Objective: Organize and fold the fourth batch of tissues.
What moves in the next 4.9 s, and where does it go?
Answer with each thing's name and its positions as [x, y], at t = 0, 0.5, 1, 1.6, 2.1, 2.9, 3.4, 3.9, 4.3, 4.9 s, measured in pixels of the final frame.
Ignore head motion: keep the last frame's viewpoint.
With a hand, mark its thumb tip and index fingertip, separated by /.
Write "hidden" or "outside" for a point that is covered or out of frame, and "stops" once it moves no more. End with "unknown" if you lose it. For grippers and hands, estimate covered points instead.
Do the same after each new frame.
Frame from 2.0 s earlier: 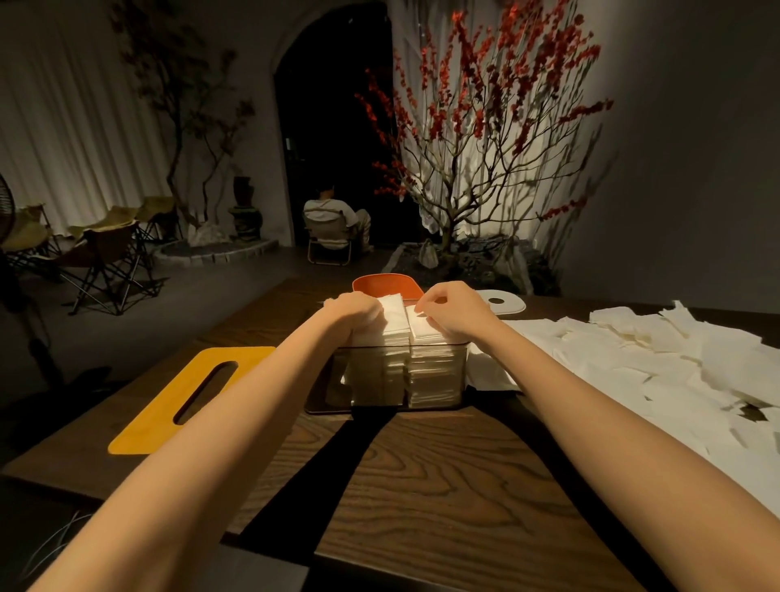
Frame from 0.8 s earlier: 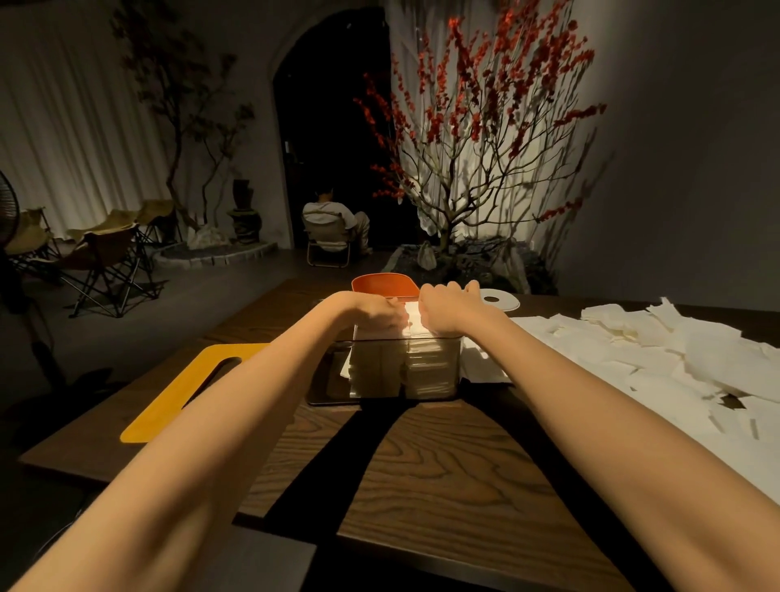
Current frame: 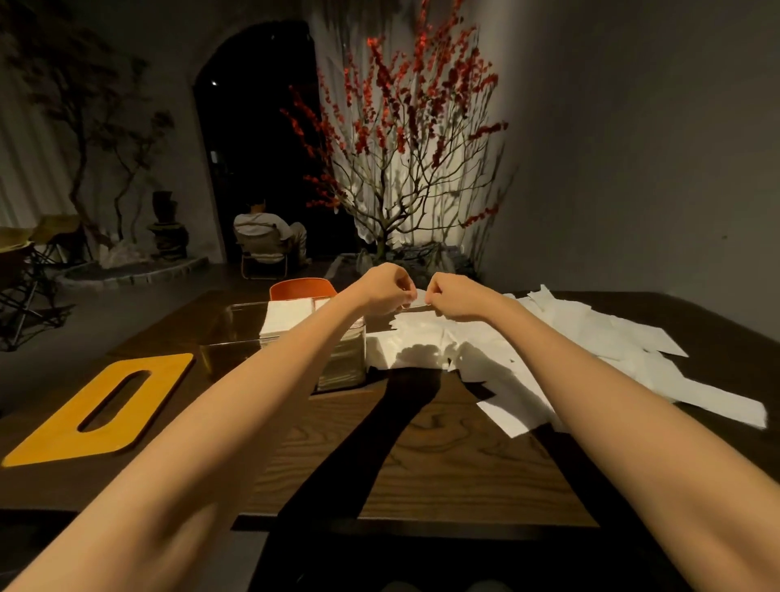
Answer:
bunch of white tissues: [412, 342] [430, 345] [426, 348] [431, 333] [447, 327] [445, 339] [443, 333] [455, 332] [457, 337] [456, 350]
left hand: [414, 294]/[414, 298] [425, 334]/[424, 336] [415, 323]/[413, 328] [413, 317]/[426, 324] [421, 299]/[447, 311] [442, 306]/[447, 295] [411, 303]/[426, 294] [414, 308]/[424, 306] [450, 309]/[475, 317] [444, 310]/[467, 320]
right hand: [430, 292]/[430, 300] [442, 341]/[435, 321] [438, 354]/[427, 333] [442, 336]/[438, 337] [464, 318]/[465, 320] [444, 332]/[444, 322] [451, 335]/[455, 319] [470, 314]/[483, 311] [457, 321]/[465, 316] [449, 335]/[456, 310]

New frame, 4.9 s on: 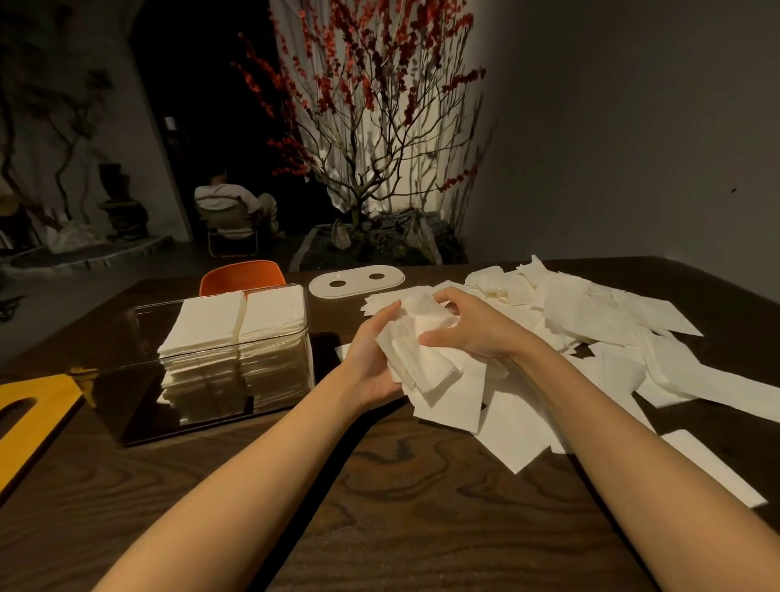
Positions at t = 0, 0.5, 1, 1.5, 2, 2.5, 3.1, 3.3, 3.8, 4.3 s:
bunch of white tissues: [424, 354] [427, 359] [429, 363] [425, 358] [425, 362] [409, 350] [405, 349] [400, 348] [392, 342] [389, 337]
left hand: [408, 301]/[438, 311] [402, 293]/[442, 315] [422, 325]/[432, 326] [439, 314]/[453, 331] [426, 304]/[446, 319] [398, 317]/[415, 312] [395, 315]/[415, 313] [389, 309]/[409, 313] [388, 298]/[406, 307] [387, 298]/[402, 310]
right hand: [417, 332]/[425, 297] [430, 319]/[426, 307] [425, 324]/[419, 303] [410, 297]/[408, 281] [425, 298]/[418, 291] [428, 310]/[426, 321] [435, 322]/[420, 325] [439, 321]/[429, 321] [456, 331]/[456, 316] [418, 325]/[415, 292]

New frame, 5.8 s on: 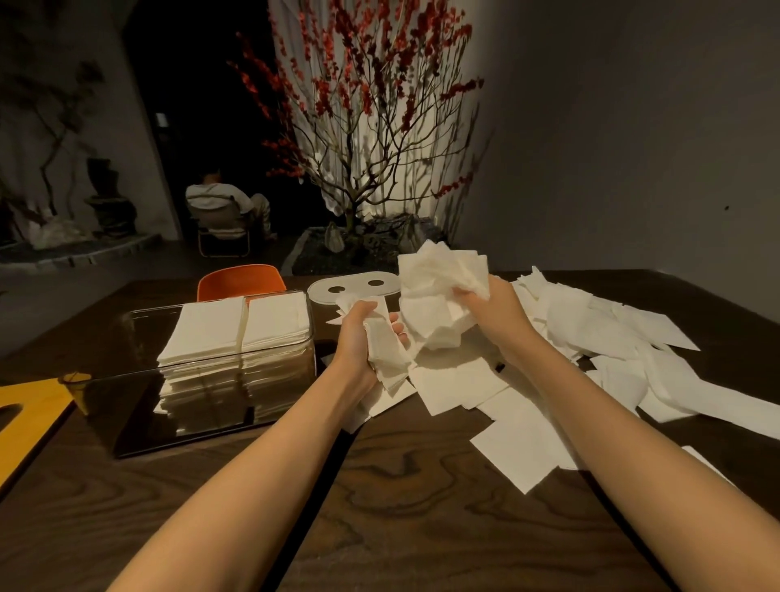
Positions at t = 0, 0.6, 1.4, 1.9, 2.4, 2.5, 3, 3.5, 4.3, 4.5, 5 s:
bunch of white tissues: [412, 323] [416, 331] [426, 331] [419, 338] [419, 337] [421, 337] [413, 341] [426, 334] stops
left hand: [382, 307]/[397, 321] [375, 303]/[390, 320] [410, 311]/[423, 319] [410, 310]/[414, 315] [418, 317]/[428, 320] [425, 316]/[431, 318] [391, 294]/[407, 309] [415, 300]/[423, 311] [421, 302]/[429, 314] [395, 294]/[406, 305] [425, 272]/[413, 305]
right hand: [453, 277]/[450, 275] [476, 314]/[471, 308] [467, 317]/[447, 305] [458, 321]/[446, 309] [459, 320]/[441, 309] [460, 314]/[440, 308] [457, 324]/[463, 322] [466, 310]/[450, 314] [454, 318]/[440, 322] [455, 323]/[456, 324] [446, 297]/[407, 303]

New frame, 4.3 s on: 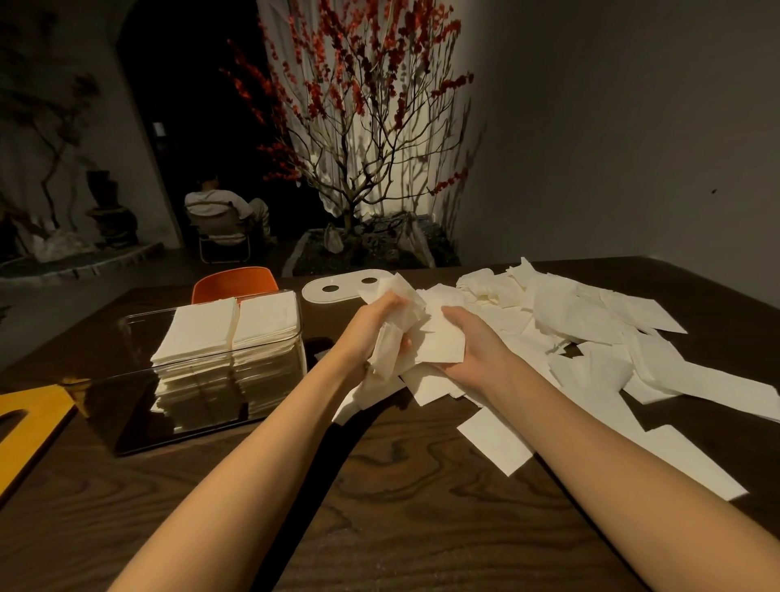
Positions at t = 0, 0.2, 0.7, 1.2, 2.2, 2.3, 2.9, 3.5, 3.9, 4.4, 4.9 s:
left hand: [405, 296]/[413, 307] [380, 290]/[392, 299] [407, 266]/[401, 300] [407, 313]/[425, 294] [420, 312]/[416, 301] [430, 315]/[422, 305] [412, 313]/[419, 314] [398, 298]/[413, 300] [387, 318]/[407, 313] [383, 292]/[413, 306] [385, 309]/[402, 306]
right hand: [440, 311]/[427, 315] [442, 315]/[445, 317] [430, 290]/[394, 298] [406, 313]/[425, 301] [420, 328]/[430, 329] [412, 332]/[414, 329] [421, 329]/[411, 329] [441, 326]/[441, 325] [443, 320]/[448, 319] [438, 311]/[432, 295] [425, 329]/[421, 321]

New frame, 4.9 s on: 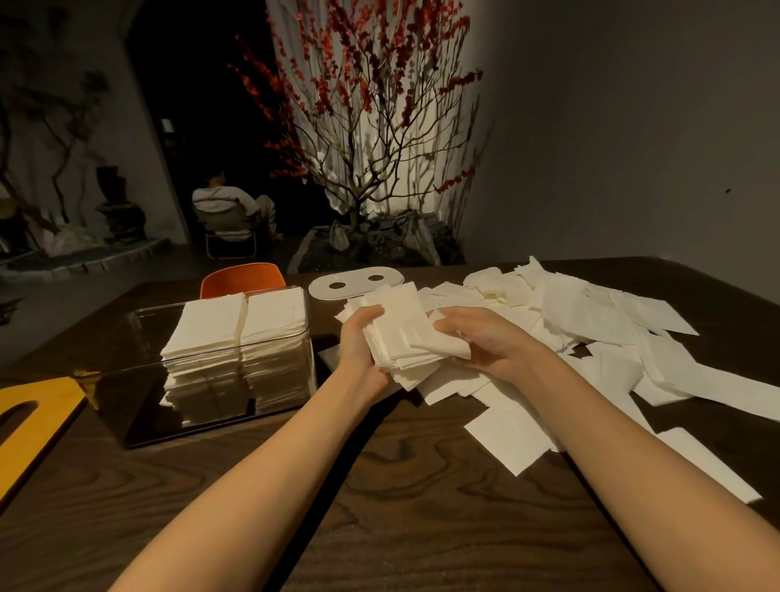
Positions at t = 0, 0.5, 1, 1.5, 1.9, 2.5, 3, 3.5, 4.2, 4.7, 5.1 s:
bunch of white tissues: [408, 332] [419, 352] [427, 357] [417, 348] [398, 345] [413, 351] [418, 372] [423, 374] [426, 377] [419, 373] [418, 370]
left hand: [392, 307]/[410, 303] [414, 309]/[432, 309] [423, 298]/[443, 315] [424, 310]/[434, 309] [403, 320]/[416, 314] [408, 357]/[401, 338] [425, 383]/[373, 327] [438, 385]/[417, 310] [431, 382]/[371, 319] [423, 375]/[373, 325] [422, 378]/[375, 329]
right hand: [432, 327]/[429, 319] [426, 324]/[424, 320] [423, 308]/[418, 307] [432, 297]/[423, 307] [404, 363]/[402, 355] [442, 373]/[427, 349] [457, 320]/[443, 320] [449, 329]/[438, 331] [470, 316]/[438, 326] [455, 315]/[429, 318] [442, 321]/[428, 311]

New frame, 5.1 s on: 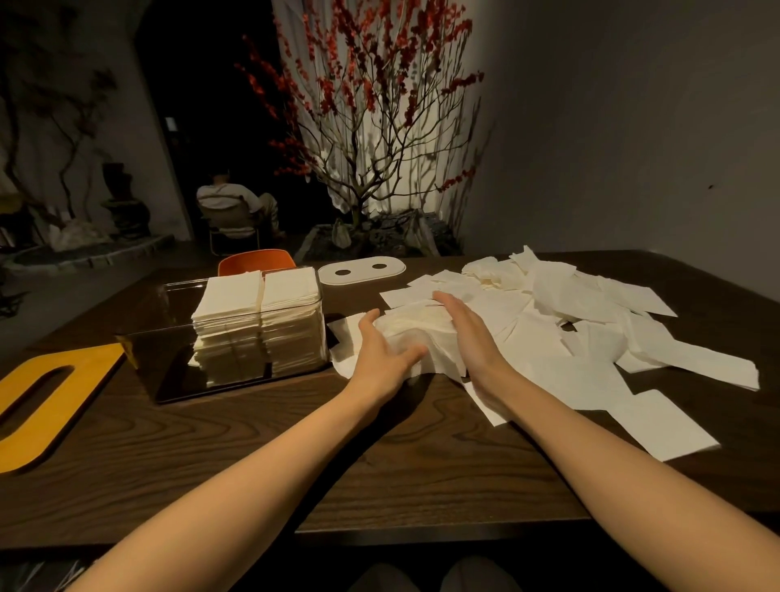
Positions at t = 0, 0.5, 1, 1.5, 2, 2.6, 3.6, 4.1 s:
bunch of white tissues: [419, 341] [421, 342] [419, 343] [419, 349] [416, 349] [412, 336] [237, 277] [179, 294]
left hand: [422, 347]/[380, 305] [415, 337]/[416, 304] [416, 355]/[386, 294] [418, 343]/[412, 285] [409, 362]/[383, 306] [416, 328]/[411, 319] [240, 256]/[221, 287] [193, 275]/[165, 280]
right hand: [440, 295]/[428, 289] [433, 348]/[440, 294] [427, 357]/[426, 320] [418, 359]/[411, 320] [425, 360]/[417, 326] [421, 318]/[431, 330] [257, 259]/[281, 283] [220, 284]/[226, 307]

